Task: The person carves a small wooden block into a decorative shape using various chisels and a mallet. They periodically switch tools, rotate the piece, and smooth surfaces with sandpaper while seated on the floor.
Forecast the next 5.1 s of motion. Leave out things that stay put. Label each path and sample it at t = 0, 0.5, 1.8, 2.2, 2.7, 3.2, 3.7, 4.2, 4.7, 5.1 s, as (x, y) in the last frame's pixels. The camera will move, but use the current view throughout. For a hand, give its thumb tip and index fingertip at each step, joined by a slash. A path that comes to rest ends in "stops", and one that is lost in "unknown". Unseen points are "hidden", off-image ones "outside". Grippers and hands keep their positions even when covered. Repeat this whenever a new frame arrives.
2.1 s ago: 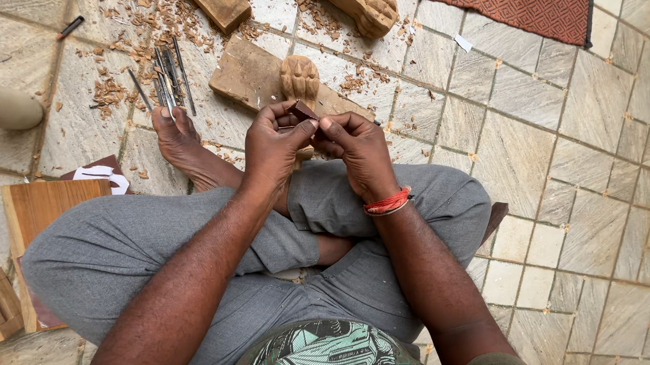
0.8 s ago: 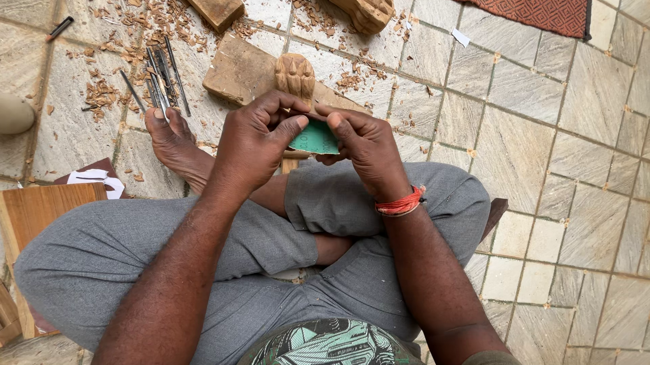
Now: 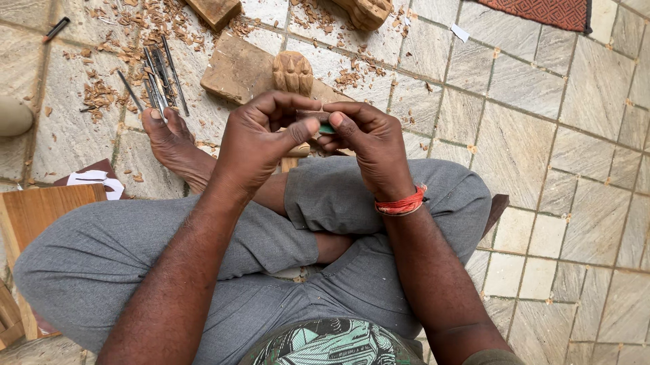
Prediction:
small folded sandpaper with green backing: (319, 122) (311, 123) (304, 109) (303, 107) (305, 94) (298, 111) (297, 106) (295, 101) (292, 118) (291, 119)
left hand: (312, 125)/(313, 106) (304, 127)/(305, 111) (289, 111)/(291, 115) (290, 103)/(290, 104) (284, 98)/(288, 93) (287, 109)/(283, 110) (291, 103)/(287, 103) (288, 100)/(282, 100) (279, 109)/(276, 109) (282, 110)/(277, 109)
right hand: (336, 117)/(325, 106) (322, 131)/(320, 116) (308, 111)/(312, 106) (308, 114)/(313, 113) (310, 96)/(315, 96) (303, 114)/(307, 112) (302, 110)/(307, 108) (302, 104)/(308, 103) (302, 116)/(307, 113) (299, 119)/(306, 116)

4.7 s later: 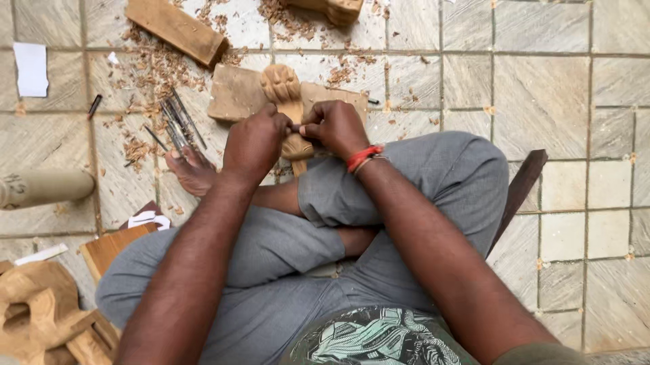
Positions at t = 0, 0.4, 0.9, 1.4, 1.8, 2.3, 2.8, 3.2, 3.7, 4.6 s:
small folded sandpaper with green backing: (296, 129) (295, 130) (293, 123) (290, 122) (296, 122) (298, 134) (293, 112) (293, 101) (294, 95) (302, 127)
left hand: (280, 124)/(278, 125) (283, 124)/(279, 125) (280, 124)/(283, 124) (282, 112)/(282, 119) (280, 120)/(283, 120) (283, 125)/(284, 127) (282, 110)/(282, 112) (278, 108)/(278, 102) (278, 107)/(280, 102) (296, 123)/(296, 121)
right hand: (305, 125)/(310, 120) (302, 128)/(308, 124) (296, 126)/(305, 123) (296, 124)/(305, 125) (304, 128)/(309, 128) (305, 130)/(312, 130) (301, 119)/(307, 115) (301, 101)/(309, 97) (300, 102)/(311, 101) (310, 126)/(321, 126)

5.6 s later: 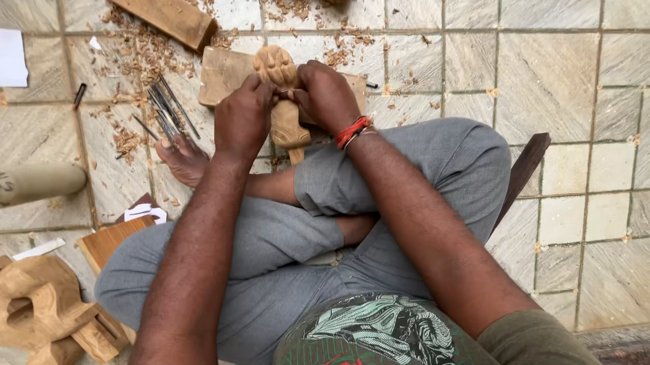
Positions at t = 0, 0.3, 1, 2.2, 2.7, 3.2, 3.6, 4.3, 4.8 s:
small folded sandpaper with green backing: (281, 93) (290, 116) (368, 19) (285, 98) (285, 84) (286, 91) (290, 94) (281, 76) (288, 86)
carved wooden lion-paw leg: (283, 101) (283, 101) (276, 75) (243, 88) (240, 64) (216, 94) (237, 106) (241, 88) (237, 90)
left hand: (274, 97)/(268, 95) (281, 115)/(278, 114) (297, 105)/(248, 102) (237, 66)/(233, 58) (227, 54)/(221, 58) (111, 77)/(124, 55) (214, 107)/(200, 90) (197, 110)/(190, 78) (184, 107)/(178, 71)
right hand: (293, 96)/(304, 90) (296, 118)/(309, 115) (367, 34)/(361, 21) (293, 114)/(286, 95) (299, 103)/(289, 83) (304, 112)/(294, 93) (306, 112)/(298, 98) (295, 97)/(287, 82) (297, 97)/(290, 84)

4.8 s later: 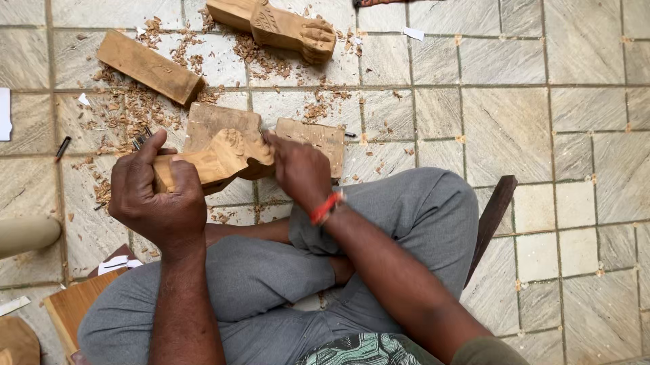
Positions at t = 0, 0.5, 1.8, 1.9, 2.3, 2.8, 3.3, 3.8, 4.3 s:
small folded sandpaper with green backing: (266, 136) (263, 145) (269, 132) (267, 146) (269, 149) (267, 120) (268, 131) (263, 135) (271, 114)
left hand: (167, 166)/(162, 136) (172, 164)/(164, 142) (159, 164)/(149, 134) (159, 161)/(150, 131) (155, 163)/(147, 134) (222, 188)/(163, 143) (211, 171)/(170, 163) stops
right hand: (275, 146)/(268, 134) (279, 161)/(267, 147) (278, 140)/(274, 130) (279, 155)/(273, 142) (279, 160)/(273, 146) (275, 129)/(273, 118) (279, 138)/(275, 127) (274, 149)/(267, 134) (279, 127)/(273, 122)

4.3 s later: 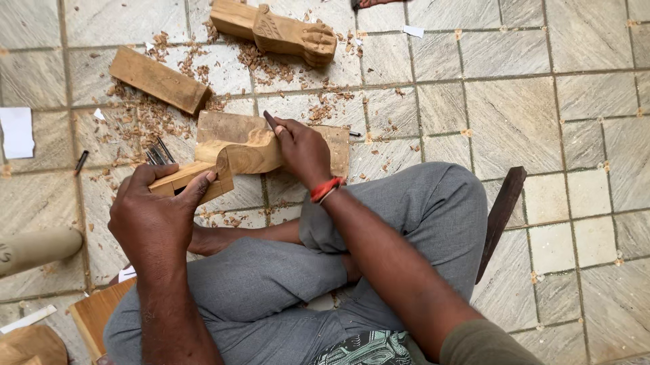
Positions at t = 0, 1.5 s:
left hand: (210, 180)/(170, 175) (219, 176)/(182, 162)

